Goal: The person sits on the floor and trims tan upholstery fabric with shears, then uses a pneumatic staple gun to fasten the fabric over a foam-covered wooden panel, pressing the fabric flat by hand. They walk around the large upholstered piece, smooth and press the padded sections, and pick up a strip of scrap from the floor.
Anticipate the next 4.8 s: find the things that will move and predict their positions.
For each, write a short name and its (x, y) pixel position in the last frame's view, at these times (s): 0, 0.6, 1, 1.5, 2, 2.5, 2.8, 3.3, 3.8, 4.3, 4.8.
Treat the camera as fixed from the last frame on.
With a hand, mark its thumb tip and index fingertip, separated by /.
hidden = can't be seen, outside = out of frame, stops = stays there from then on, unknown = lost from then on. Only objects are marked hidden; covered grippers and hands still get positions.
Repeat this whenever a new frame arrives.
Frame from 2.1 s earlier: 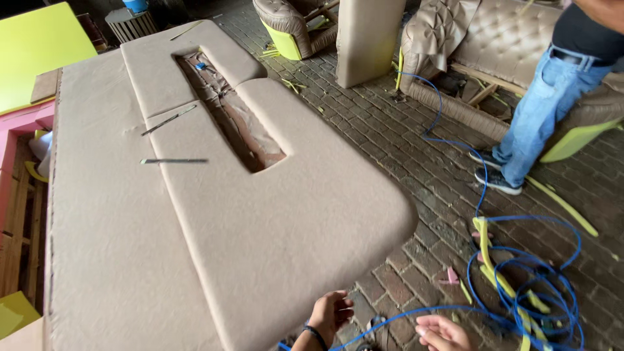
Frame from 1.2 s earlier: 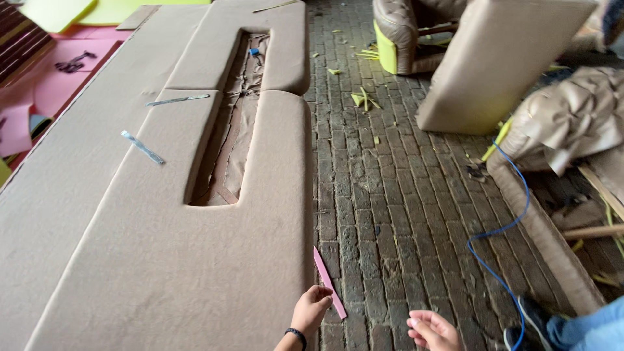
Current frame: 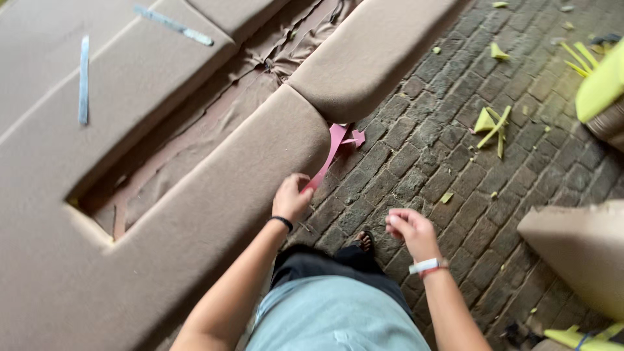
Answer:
left hand: (309, 190)/(304, 180) (330, 144)/(295, 110) (312, 133)/(283, 105) (327, 97)/(309, 120) (302, 135)/(300, 141) (294, 141)/(298, 143) (301, 144)/(297, 141) (303, 142)/(299, 140) (301, 141)/(301, 141) (303, 143)/(301, 142) (296, 127)/(270, 126)
right hand: (393, 217)/(389, 214) (373, 110)/(370, 108) (342, 78)/(338, 75) (351, 74)/(329, 69) stops

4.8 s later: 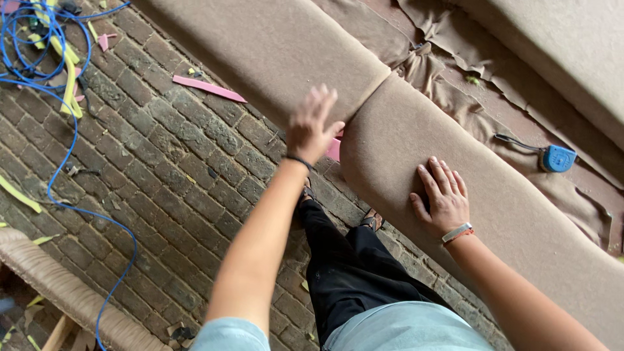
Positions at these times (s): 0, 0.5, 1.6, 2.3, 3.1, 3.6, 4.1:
left hand: (343, 125)/(335, 89) (338, 141)/(349, 74) (342, 147)/(363, 125) (323, 150)/(352, 149) (319, 176)/(371, 175) (323, 177)/(375, 180) (342, 173)/(377, 180)
right hand: (413, 195)/(420, 165) (413, 198)/(421, 168) (364, 187)/(397, 179) (295, 137)/(328, 162) (314, 185)/(319, 178) (321, 180)/(334, 174) (313, 152)/(327, 154)

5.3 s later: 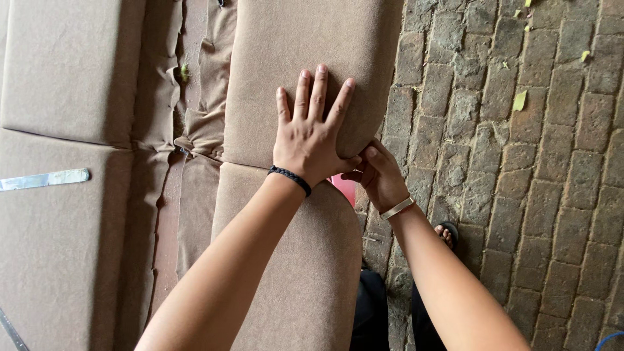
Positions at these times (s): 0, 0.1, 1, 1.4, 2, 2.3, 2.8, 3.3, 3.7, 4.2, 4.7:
left hand: (357, 166)/(350, 77) (356, 165)/(348, 78) (293, 97)/(278, 49) (290, 90)/(275, 44) (263, 114)/(221, 83) (260, 113)/(221, 83) (262, 117)/(211, 92) (262, 125)/(220, 94) (252, 132)/(211, 121) (296, 177)/(253, 193) (305, 177)/(265, 193)
right hand: (369, 148)/(353, 135) (364, 143)/(353, 130) (351, 79)/(362, 34) (304, 138)/(297, 100) (298, 142)/(286, 104) (307, 96)/(273, 58) (259, 61)/(219, 17) (284, 154)/(257, 111) (292, 140)/(247, 112) (305, 81)/(262, 85) (311, 74)/(266, 78)

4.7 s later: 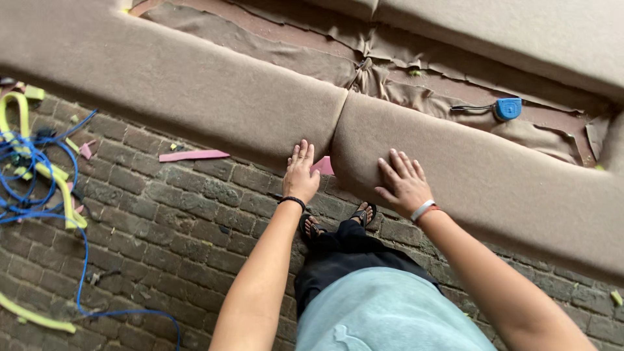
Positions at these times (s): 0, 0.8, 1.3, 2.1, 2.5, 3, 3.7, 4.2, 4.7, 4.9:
left hand: (315, 171)/(309, 143) (341, 190)/(351, 188) (316, 182)/(333, 171) (324, 162)/(338, 152) (324, 162)/(329, 146) (327, 154)/(339, 147) (324, 154)/(333, 138) (390, 160)/(365, 139) (328, 137)/(316, 123) (331, 137)/(319, 124)
right hand: (378, 189)/(383, 160) (407, 187)/(409, 154) (325, 174)/(315, 142) (361, 156)/(363, 123) (320, 174)/(319, 138) (414, 130)/(425, 102) (324, 183)/(324, 142) (406, 155)/(410, 121) (363, 131)/(348, 114) (342, 126)/(326, 118)

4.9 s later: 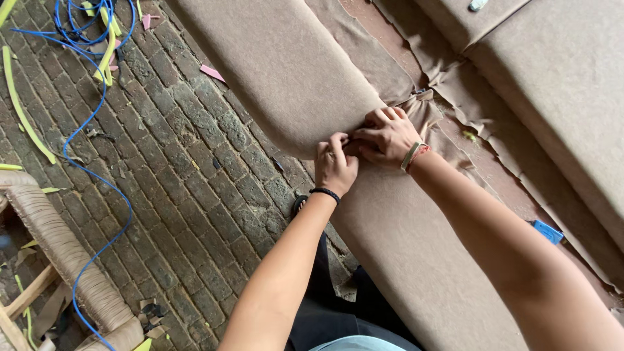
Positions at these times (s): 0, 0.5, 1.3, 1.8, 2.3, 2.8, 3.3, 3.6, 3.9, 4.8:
left hand: (348, 155)/(344, 135) (334, 171)/(325, 156) (342, 157)/(335, 112) (330, 167)/(332, 121) (329, 168)/(329, 125) (334, 176)/(333, 121) (332, 171)/(334, 120) (374, 243)/(398, 207) (382, 212)/(395, 174) (429, 256)/(452, 236)
right hand: (363, 153)/(353, 134) (371, 127)/(377, 123) (361, 161)/(399, 138) (347, 165)/(393, 143) (385, 210)/(430, 203) (396, 213)/(443, 210) (396, 213)/(442, 209) (397, 214)/(441, 207) (393, 214)/(437, 207) (486, 303)/(504, 288)

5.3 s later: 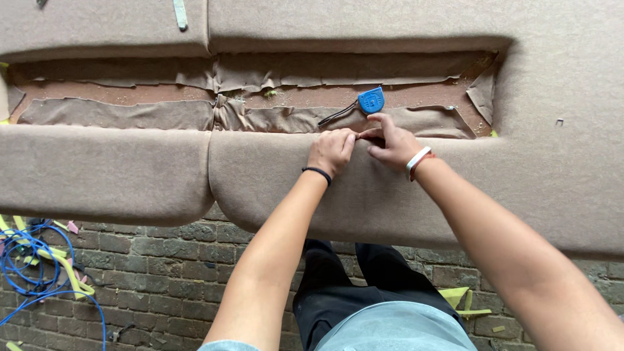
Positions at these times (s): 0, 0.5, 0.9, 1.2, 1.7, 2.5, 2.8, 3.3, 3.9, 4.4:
left hand: (352, 136)/(355, 137) (353, 130)/(352, 132) (366, 146)/(360, 136) (380, 165)/(370, 137) (335, 209)/(329, 188) (311, 205)/(294, 181) (302, 191)/(293, 172) (375, 157)/(381, 133) (352, 197)/(352, 186) (280, 182)/(262, 159)
right hand: (370, 150)/(371, 118) (372, 146)/(367, 121) (415, 151)/(423, 139) (437, 143)/(436, 140) (332, 147)/(333, 128) (337, 181)/(311, 157) (346, 247)/(312, 215) (403, 139)/(392, 118) (323, 215)/(301, 195) (303, 219)/(288, 206)

